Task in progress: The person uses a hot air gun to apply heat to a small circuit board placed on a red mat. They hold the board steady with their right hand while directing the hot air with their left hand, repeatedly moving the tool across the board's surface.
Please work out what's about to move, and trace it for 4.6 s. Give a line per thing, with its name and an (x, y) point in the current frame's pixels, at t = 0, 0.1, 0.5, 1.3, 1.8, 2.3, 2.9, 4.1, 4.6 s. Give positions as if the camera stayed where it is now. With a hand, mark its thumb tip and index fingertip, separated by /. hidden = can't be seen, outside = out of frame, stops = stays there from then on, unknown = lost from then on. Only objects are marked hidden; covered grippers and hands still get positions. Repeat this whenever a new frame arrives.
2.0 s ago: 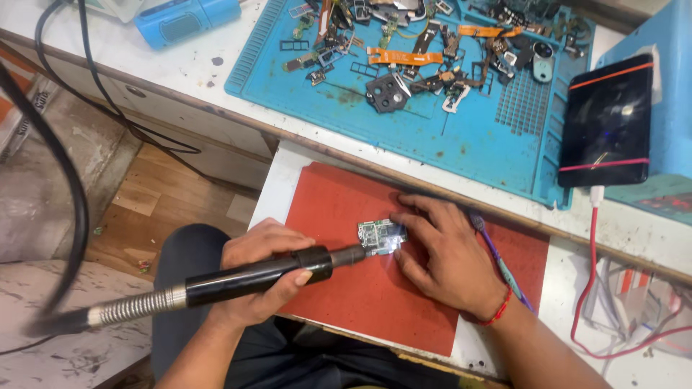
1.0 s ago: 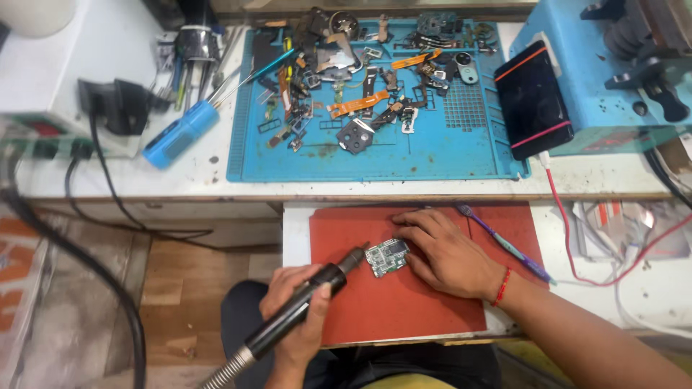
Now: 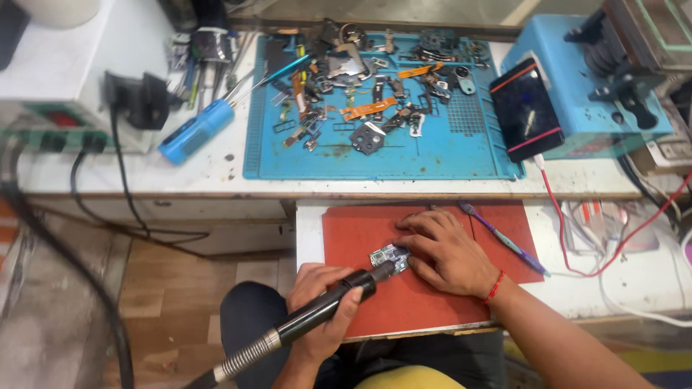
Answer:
black hot air gun: (311, 314) (309, 315) (319, 323) (313, 325) (323, 330) (318, 327) (317, 329) (310, 315) (309, 314)
left hand: (360, 291)/(349, 273) (351, 281)/(339, 266) (365, 295)/(352, 275) (362, 297)/(349, 277) (377, 309)/(361, 283) (364, 304)/(349, 284) (368, 304)/(354, 280) (361, 296)/(351, 275) (351, 284)/(339, 266)

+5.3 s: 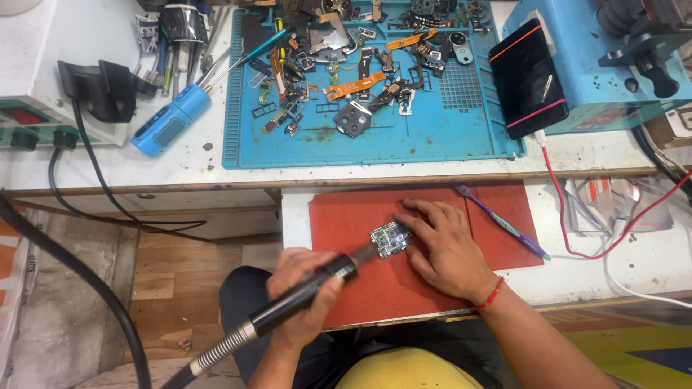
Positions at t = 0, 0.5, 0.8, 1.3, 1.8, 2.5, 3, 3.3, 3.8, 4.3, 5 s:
black hot air gun: (290, 301) (287, 299) (292, 307) (285, 297) (290, 298) (291, 305) (294, 305) (288, 293) (289, 299) (295, 305) (287, 286)
left hand: (342, 281)/(332, 259) (339, 273)/(326, 255) (346, 289)/(337, 267) (329, 267)/(318, 251) (333, 266)/(320, 251) (340, 280)/(331, 261) (344, 278)/(330, 258) (333, 265)/(320, 247) (340, 278)/(332, 257) (348, 289)/(336, 267) (320, 270)/(310, 250)

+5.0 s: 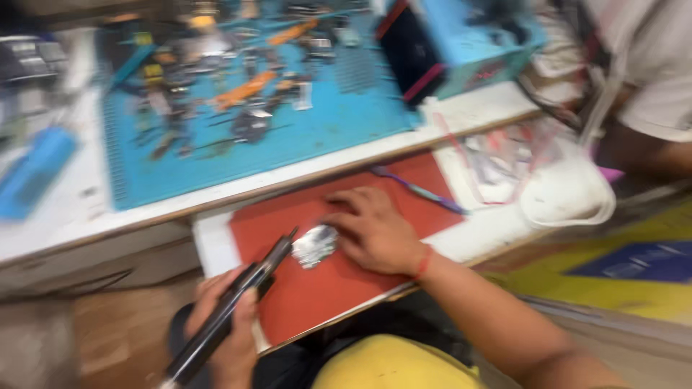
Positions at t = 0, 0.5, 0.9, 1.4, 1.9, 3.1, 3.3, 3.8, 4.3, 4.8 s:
black hot air gun: (218, 320) (220, 322) (221, 324) (222, 327) (233, 337) (234, 346) (236, 343) (223, 347) (218, 341) (209, 338)
right hand: (338, 244)/(322, 223) (335, 246)/(319, 224) (337, 248)/(319, 227) (345, 241)/(330, 221) (342, 246)/(326, 226) (343, 247)/(327, 227) (343, 246)/(327, 226) (343, 241)/(334, 220) (342, 240)/(334, 219) (346, 237)/(334, 215)

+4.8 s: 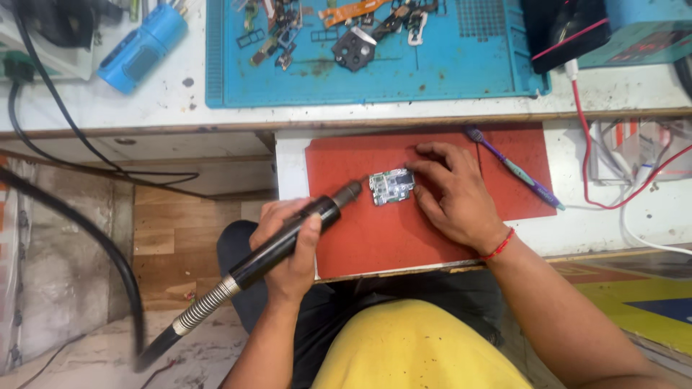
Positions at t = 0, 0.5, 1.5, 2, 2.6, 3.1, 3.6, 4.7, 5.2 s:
black hot air gun: (275, 249) (287, 258) (295, 272) (292, 263) (292, 256) (292, 253) (296, 254) (279, 255) (277, 250)
left hand: (323, 226)/(317, 211) (334, 228)/(324, 211) (345, 241)/(333, 220) (343, 233)/(329, 212) (350, 234)/(337, 211) (343, 227)/(330, 206) (346, 228)/(332, 208) (324, 224)/(314, 207) (328, 225)/(319, 212)

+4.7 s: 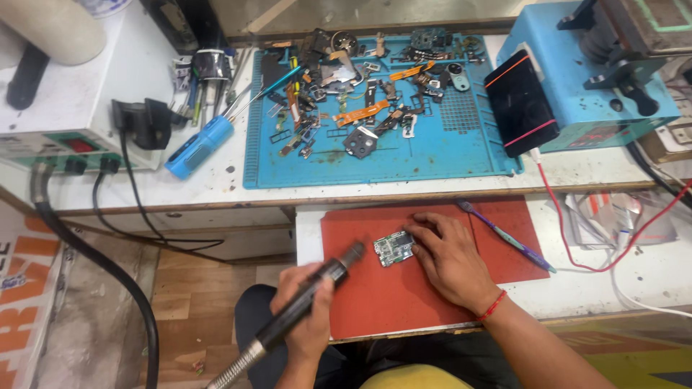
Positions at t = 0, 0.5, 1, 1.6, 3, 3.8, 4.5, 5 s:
black hot air gun: (293, 311) (292, 307) (293, 310) (307, 314) (306, 299) (302, 306) stops
left hand: (334, 283)/(325, 268) (337, 284)/(329, 272) (340, 282)/(332, 272) (353, 289)/(343, 271) (354, 280)/(341, 264) (346, 282)/(335, 265) (339, 276)/(328, 263) (340, 281)/(331, 268)
right hand: (414, 249)/(406, 225) (414, 252)/(406, 227) (415, 252)/(406, 227) (412, 258)/(404, 233) (407, 258)/(399, 236) (409, 263)/(401, 240) (416, 250)/(406, 229) (412, 269)/(396, 236)

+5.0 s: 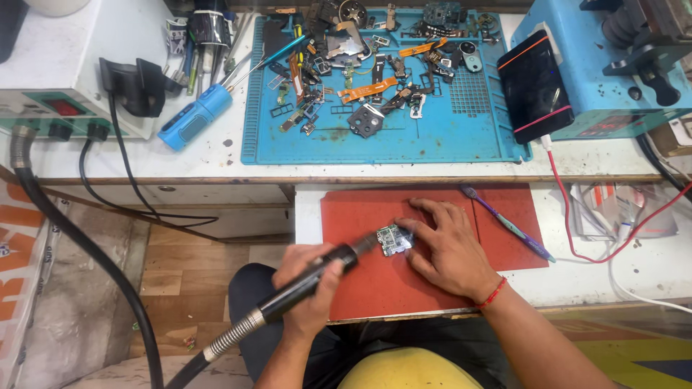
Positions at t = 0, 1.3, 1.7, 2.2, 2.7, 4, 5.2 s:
left hand: (339, 266)/(330, 253) (349, 270)/(339, 255) (345, 268)/(336, 253) (345, 269)/(335, 254) (352, 273)/(343, 259) (351, 273)/(339, 258) (342, 267)/(329, 251)
right hand: (412, 255)/(398, 221) (413, 255)/(397, 222) (415, 254)/(398, 221) (413, 254)/(397, 221) (413, 255)/(397, 221) (414, 255)/(396, 222) (419, 243)/(410, 208)

